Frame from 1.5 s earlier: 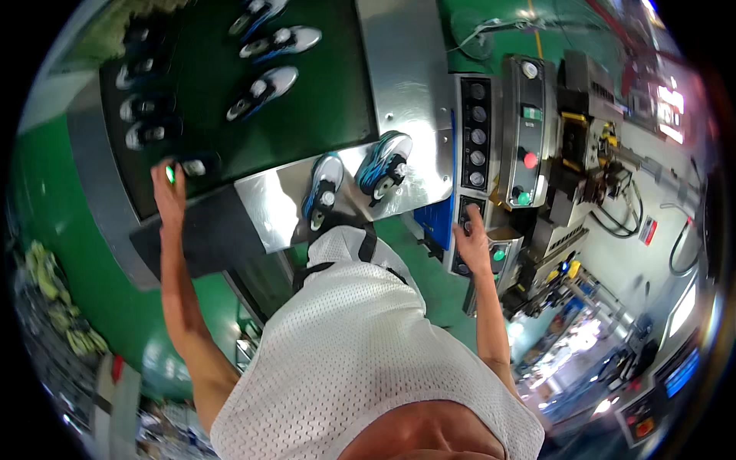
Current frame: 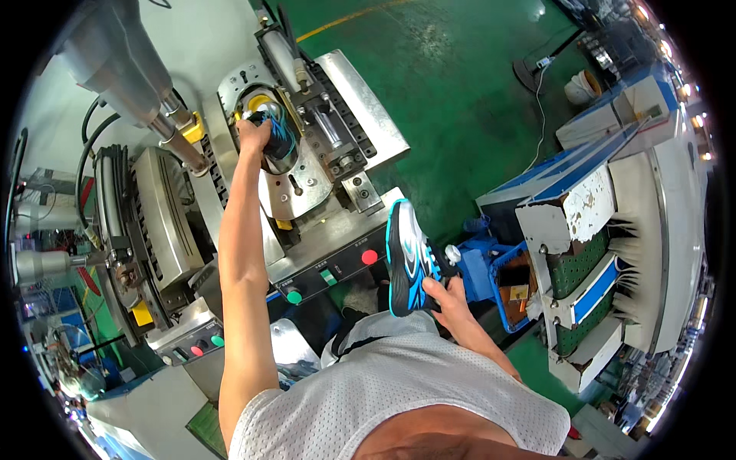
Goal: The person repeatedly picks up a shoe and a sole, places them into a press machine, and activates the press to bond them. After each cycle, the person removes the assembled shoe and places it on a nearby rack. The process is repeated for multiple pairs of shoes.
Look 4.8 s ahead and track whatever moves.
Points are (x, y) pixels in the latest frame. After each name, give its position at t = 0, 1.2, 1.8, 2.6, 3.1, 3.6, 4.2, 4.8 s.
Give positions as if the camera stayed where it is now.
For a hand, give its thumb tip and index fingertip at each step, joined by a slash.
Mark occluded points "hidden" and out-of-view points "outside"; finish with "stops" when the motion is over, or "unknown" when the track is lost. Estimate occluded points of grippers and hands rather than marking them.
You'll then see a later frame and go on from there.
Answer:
white and blue sneaker: (288, 378) (288, 378) (288, 368) (491, 327) (592, 247) (605, 244) stops
white and blue sneaker: (411, 256) (216, 198) hidden hidden hidden hidden hidden hidden
white and blue sneaker: (275, 132) (277, 355) (282, 348) (523, 343) (597, 302) (616, 296) stops
white and blue sneaker: (286, 426) (286, 426) (286, 426) (286, 426) (286, 426) (286, 426) (294, 417) (246, 439)
left hand: (269, 121)/(251, 124) (296, 349)/(280, 357) (309, 369)/(290, 376) (470, 349)/(473, 321) (588, 265)/(590, 239) (298, 356)/(293, 350) (305, 413)/(295, 416) (254, 415)/(239, 400)
right hand: (425, 281)/(420, 263) (285, 298)/(256, 275) (294, 356)/(283, 339) (521, 357)/(534, 344) (598, 301)/(602, 311) (436, 321)/(439, 298) (404, 321)/(408, 304) (238, 410)/(255, 427)

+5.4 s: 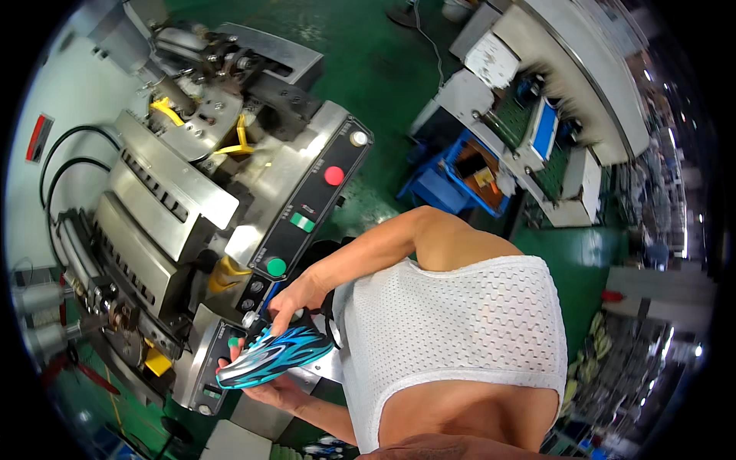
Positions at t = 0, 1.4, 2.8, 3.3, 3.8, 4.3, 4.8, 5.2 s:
white and blue sneaker: (365, 390) (365, 390) (365, 390) (365, 390) (365, 396) (354, 378) (338, 391) (338, 382)
white and blue sneaker: (274, 355) (233, 311) (127, 268) (126, 272) (144, 350) hidden hidden hidden
white and blue sneaker: hidden (126, 314) (270, 390) (334, 375) (337, 382) (334, 363) (324, 376) (329, 362)
left hand: (248, 390)/(220, 358) (195, 374)/(177, 369) (290, 387)/(283, 400) (343, 357)/(341, 373) (375, 384)/(368, 400) (368, 367)/(358, 379) (348, 398)/(340, 391) (356, 364)/(340, 383)
right hand: (271, 336)/(277, 340) (262, 298)/(251, 292) (126, 266)/(128, 251) (122, 281)/(122, 269) (280, 331)/(248, 343) (338, 361)/(316, 352) (346, 387)/(321, 383) (350, 364)/(325, 357)

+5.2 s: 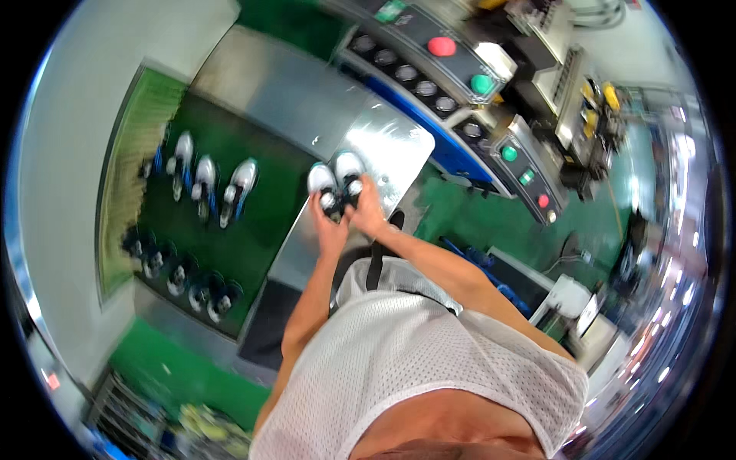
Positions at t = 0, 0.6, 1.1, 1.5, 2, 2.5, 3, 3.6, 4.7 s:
white and blue sneaker: (324, 189) (490, 253) (555, 332) stops
white and blue sneaker: (351, 178) (491, 269) (514, 374) (528, 376) stops
left hand: (348, 212)/(319, 192) (470, 261)/(487, 236) (548, 333)/(559, 326) (576, 317)/(587, 317) (588, 216)/(589, 213) (555, 202)/(556, 200) (573, 177)/(571, 175) (573, 110)/(568, 106) (540, 45)/(537, 46)
right hand: (349, 205)/(362, 175) (491, 282)/(498, 275) (518, 371)/(517, 382) (537, 379)/(538, 390) (578, 321)/(582, 321) (586, 314)/(586, 314) (567, 252)/(566, 251) (602, 171)/(600, 173) outside

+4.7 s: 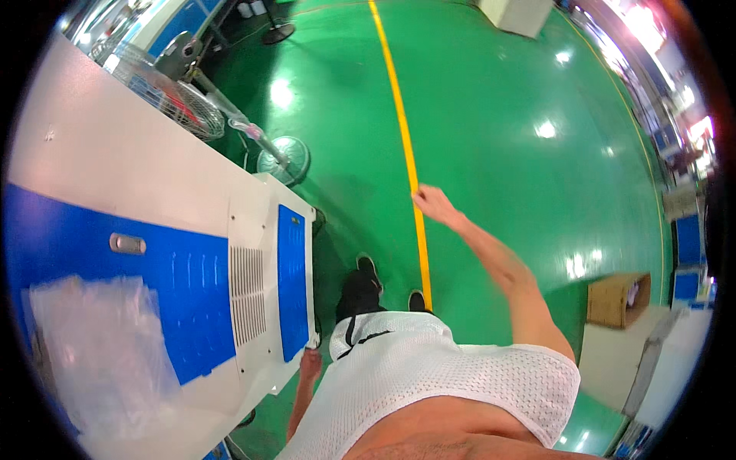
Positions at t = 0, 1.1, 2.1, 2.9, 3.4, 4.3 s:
left hand: (318, 354)/(315, 351) (372, 314)/(371, 314) (437, 416)/(440, 414) outside (129, 430)/(126, 428) (93, 370)/(93, 368)
right hand: (414, 194)/(420, 198) (184, 63)/(189, 79) (336, 356)/(343, 350) (190, 434)/(194, 431) (124, 389)/(129, 388) (120, 304)/(127, 306)

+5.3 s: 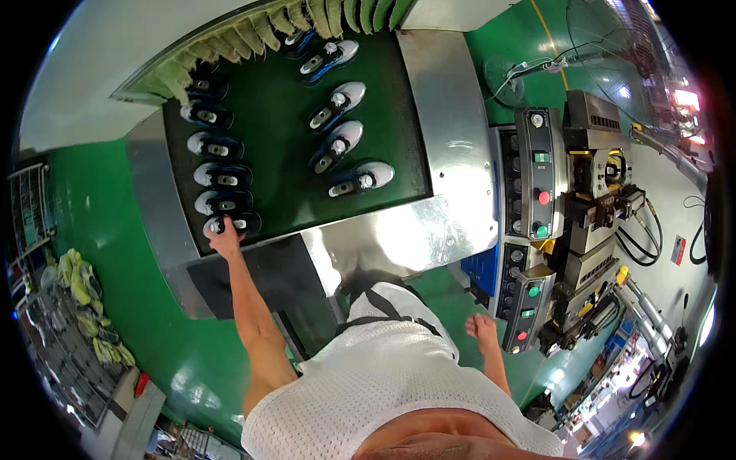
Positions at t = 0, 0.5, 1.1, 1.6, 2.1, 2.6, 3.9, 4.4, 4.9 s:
white and blue sneaker: (588, 302) (588, 302) (588, 302) (588, 302) (597, 301) (467, 234) hidden (444, 222) (444, 222)
white and blue sneaker: (614, 171) (614, 171) (614, 171) (614, 171) (614, 171) (614, 171) (614, 171) (614, 171) (598, 156)
white and blue sneaker: (231, 225) (261, 153) (543, 287) (541, 363) (580, 344) (586, 282) (606, 305) stops
white and blue sneaker: (361, 179) (361, 179) (361, 179) (361, 179) (361, 179) (361, 179) (465, 225) (534, 269) (539, 279)
left hand: (226, 213)/(210, 224) (260, 147)/(245, 142) (513, 277)/(523, 274) (591, 301)/(597, 286) (596, 300)/(605, 287) (468, 246)/(468, 220) (543, 258)/(550, 240) (615, 191)/(621, 184) (596, 156)/(603, 142)
right hand: (476, 315)/(471, 316) (476, 262)/(473, 258) (487, 289)/(517, 264) (528, 372)/(525, 359) (570, 350)/(568, 343) (581, 277)/(580, 283) (557, 268)/(529, 262) (576, 316)/(572, 289) (575, 309)/(570, 289)

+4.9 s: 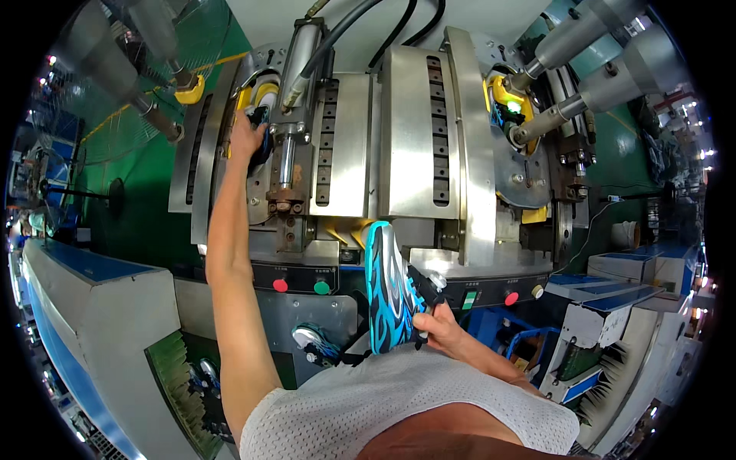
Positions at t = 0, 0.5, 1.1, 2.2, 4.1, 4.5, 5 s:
white and blue sneaker: (319, 344) (319, 344) (319, 344) (319, 355) hidden hidden (578, 448)
white and blue sneaker: (260, 124) (211, 295) (296, 367) (297, 367) hidden hidden (595, 419)
white and blue sneaker: (391, 287) (237, 151) (266, 115) hidden hidden hidden hidden
white and blue sneaker: hidden hidden hidden (254, 438) (258, 422) (248, 435) (452, 454)
left hand: (263, 123)/(244, 110) (219, 310)/(196, 301) (321, 371)/(305, 375) (310, 358)/(299, 350) (262, 418)/(259, 423) (258, 432)/(252, 431) (382, 386)/(381, 380)
right hand: (412, 316)/(397, 283) (248, 139)/(254, 139) (261, 110)/(270, 105) (330, 350)/(339, 330) (470, 336)/(475, 326) (319, 407)/(309, 387) (402, 379)/(399, 343)

